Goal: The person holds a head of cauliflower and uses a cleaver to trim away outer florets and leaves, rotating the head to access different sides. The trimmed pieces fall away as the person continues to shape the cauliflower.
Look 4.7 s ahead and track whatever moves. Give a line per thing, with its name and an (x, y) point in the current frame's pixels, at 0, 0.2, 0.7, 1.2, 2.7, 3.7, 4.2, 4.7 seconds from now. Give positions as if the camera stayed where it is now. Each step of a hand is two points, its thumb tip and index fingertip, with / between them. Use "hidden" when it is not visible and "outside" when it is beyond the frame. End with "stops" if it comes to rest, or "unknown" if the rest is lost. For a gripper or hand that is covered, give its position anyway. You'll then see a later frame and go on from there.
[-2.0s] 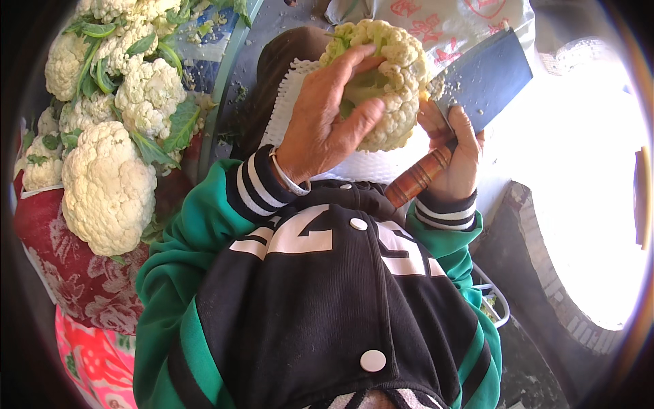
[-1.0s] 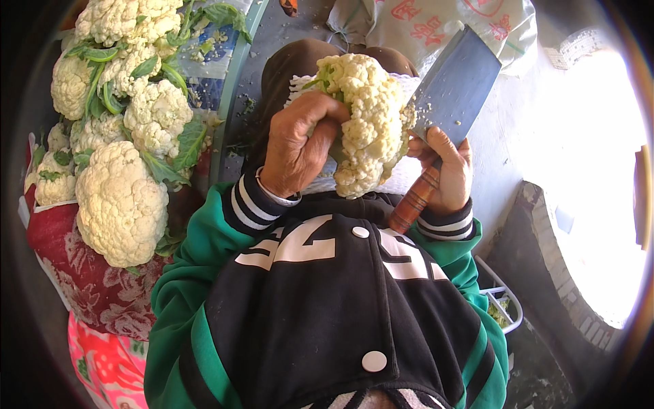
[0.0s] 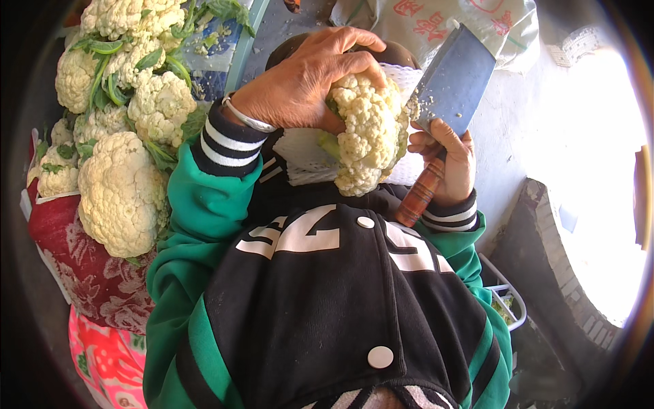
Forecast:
cauliflower head with trimmed stalk: (366, 131) (373, 128) (388, 96) (360, 122) stops
cleaver with wooden handle: (450, 100) (457, 102) (495, 108) (465, 91) (468, 118) (462, 118) stops
left hand: (348, 121)/(381, 81) (354, 123)/(379, 81) (362, 98)/(354, 40) (347, 119)/(317, 75) (363, 100)/(349, 57) (369, 99)/(345, 59) (368, 103)/(349, 63) (363, 103)/(347, 63)
right hand: (435, 121)/(431, 109) (444, 123)/(439, 111) (484, 123)/(477, 112) (445, 110)/(445, 99) (445, 137)/(444, 121) (423, 135)/(425, 123) (425, 133)/(427, 119) (415, 132)/(414, 123)

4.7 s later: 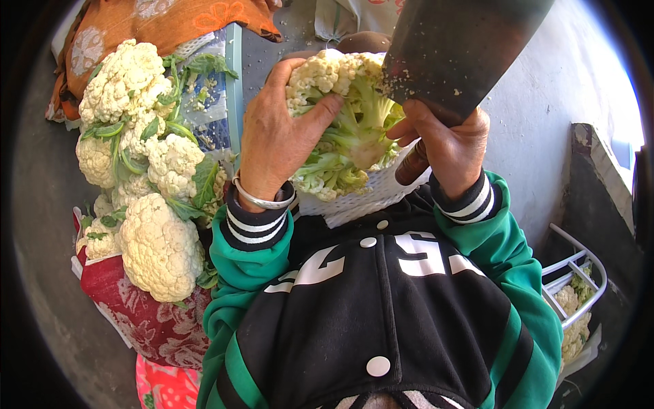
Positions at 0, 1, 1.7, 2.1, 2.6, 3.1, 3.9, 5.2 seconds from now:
cauliflower head with trimmed stalk: (345, 123) (351, 126) (361, 134) (362, 137) stops
cleaver with wooden handle: (454, 61) (452, 61) (460, 77) (450, 76) (468, 94) (453, 89) (445, 85) (425, 76)
left hand: (339, 98)/(309, 66) (346, 109)/(318, 68) (357, 126)/(335, 76) (358, 130)/(337, 78) (358, 134)/(342, 85) (360, 138)/(345, 85) (356, 137)/(337, 83) (355, 129)/(333, 81)
right hand: (408, 106)/(404, 96) (422, 86)/(416, 85) (444, 117)/(434, 105) (442, 117)/(430, 113) (452, 131)/(443, 123) (445, 132)/(442, 135) (439, 129)/(438, 122) (420, 115)/(414, 95)

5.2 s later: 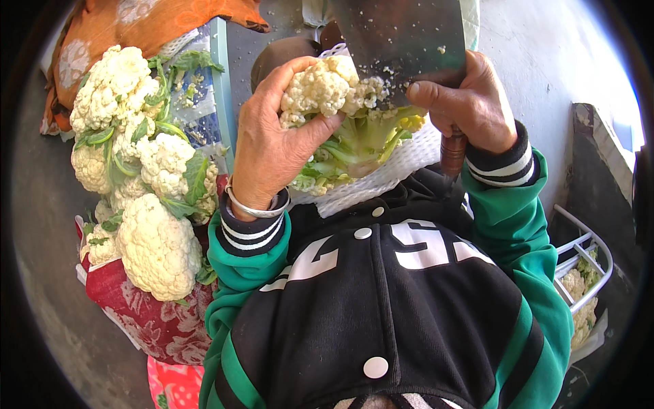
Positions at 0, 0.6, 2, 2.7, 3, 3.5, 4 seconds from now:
cleaver with wooden handle: (411, 51) (411, 59) (409, 57) (397, 64) (401, 67) (396, 65) (412, 50)
right hand: (408, 92)/(401, 72) (423, 61)/(413, 25) (424, 47)/(406, 35) (410, 59)/(395, 40) (415, 60)/(399, 42) (410, 62)/(394, 44) (434, 40)/(416, 27)

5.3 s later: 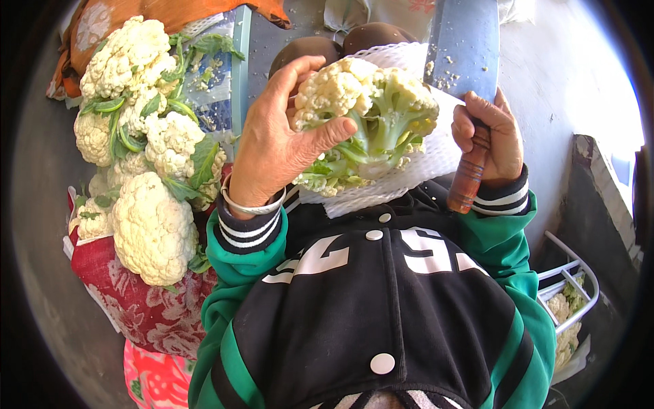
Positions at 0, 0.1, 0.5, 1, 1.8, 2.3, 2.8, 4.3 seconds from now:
cauliflower head with trimmed stalk: (360, 123) (363, 124) (367, 123) (358, 124) (358, 126) (357, 129) (357, 133) (378, 128)
cleaver with wooden handle: (464, 59) (465, 63) (463, 70) (435, 65) (424, 66) (421, 67) (415, 68) (480, 100)
left hand: (357, 120)/(323, 70) (358, 122)/(326, 71) (365, 119)/(333, 73) (356, 109)/(335, 66) (362, 108)/(339, 70) (357, 109)/(339, 68) (356, 111)/(339, 67) (387, 133)/(348, 75)
right hand: (467, 90)/(465, 83) (470, 94)/(468, 85) (468, 101)/(462, 87) (428, 99)/(428, 80) (413, 104)/(417, 83) (410, 107)/(413, 91) (403, 110)/(405, 92) (483, 127)/(479, 113)

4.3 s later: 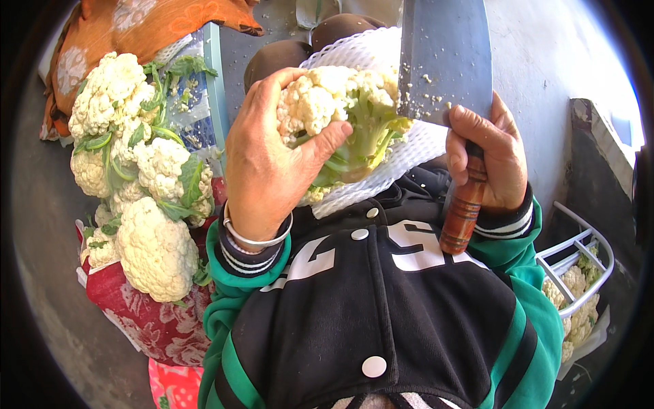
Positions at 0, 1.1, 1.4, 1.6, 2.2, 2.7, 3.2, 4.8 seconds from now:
cauliflower head with trimmed stalk: (341, 125) (356, 147) (360, 148) (362, 150) (362, 151) (361, 151) (348, 137) (358, 141)
cleaver with wooden handle: (448, 76) (438, 97) (431, 95) (430, 97) (421, 95) (414, 90) (481, 66) (446, 76)
left hand: (351, 128)/(303, 77) (363, 173)/(335, 118) (367, 174)/(349, 125) (369, 175)/(354, 127) (368, 173)/(353, 125) (366, 174)/(353, 125) (355, 150)/(312, 102) (348, 160)/(335, 109)
right hand: (454, 104)/(450, 89) (459, 130)/(451, 117) (456, 129)/(444, 116) (456, 128)/(441, 115) (447, 126)/(432, 123) (439, 121)/(440, 130) (476, 91)/(480, 88) (455, 111)/(443, 88)

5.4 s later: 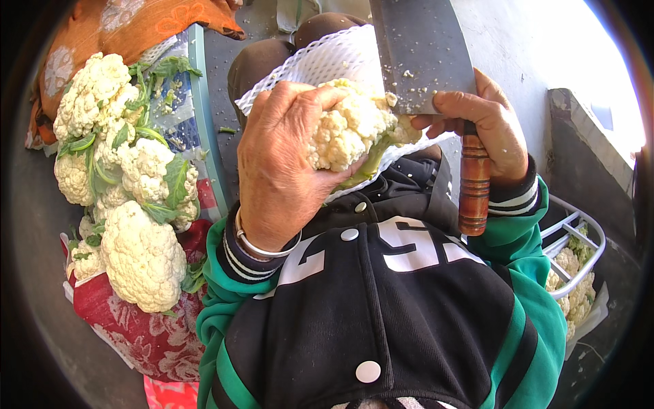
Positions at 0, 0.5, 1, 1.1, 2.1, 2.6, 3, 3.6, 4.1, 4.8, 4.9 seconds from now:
cauliflower head with trimmed stalk: (352, 129) (352, 131) (332, 119) (330, 119) (336, 124) (345, 125) (349, 125) (345, 129) (313, 120) (297, 111) (290, 109)
cleaver with wooden handle: (427, 65) (416, 67) (469, 47) (470, 49) (452, 93) (456, 93) (453, 88) (438, 78) (500, 67) (457, 66) (455, 67)
left hand: (342, 153)/(338, 96) (349, 151)/(341, 96) (338, 114)/(293, 69) (339, 109)/(289, 64) (343, 117)/(300, 76) (349, 126)/(314, 81) (349, 130)/(321, 84) (348, 131)/(319, 86) (306, 104)/(270, 65) (267, 79)/(250, 63) (250, 81)/(239, 66)
right hand: (438, 95)/(429, 76) (428, 100)/(418, 82) (458, 74)/(460, 64) (465, 76)/(466, 66) (442, 126)/(435, 99) (435, 125)/(436, 91) (432, 121)/(433, 89) (434, 115)/(423, 88) (477, 74)/(488, 78) (446, 80)/(452, 80) (445, 81)/(449, 80)

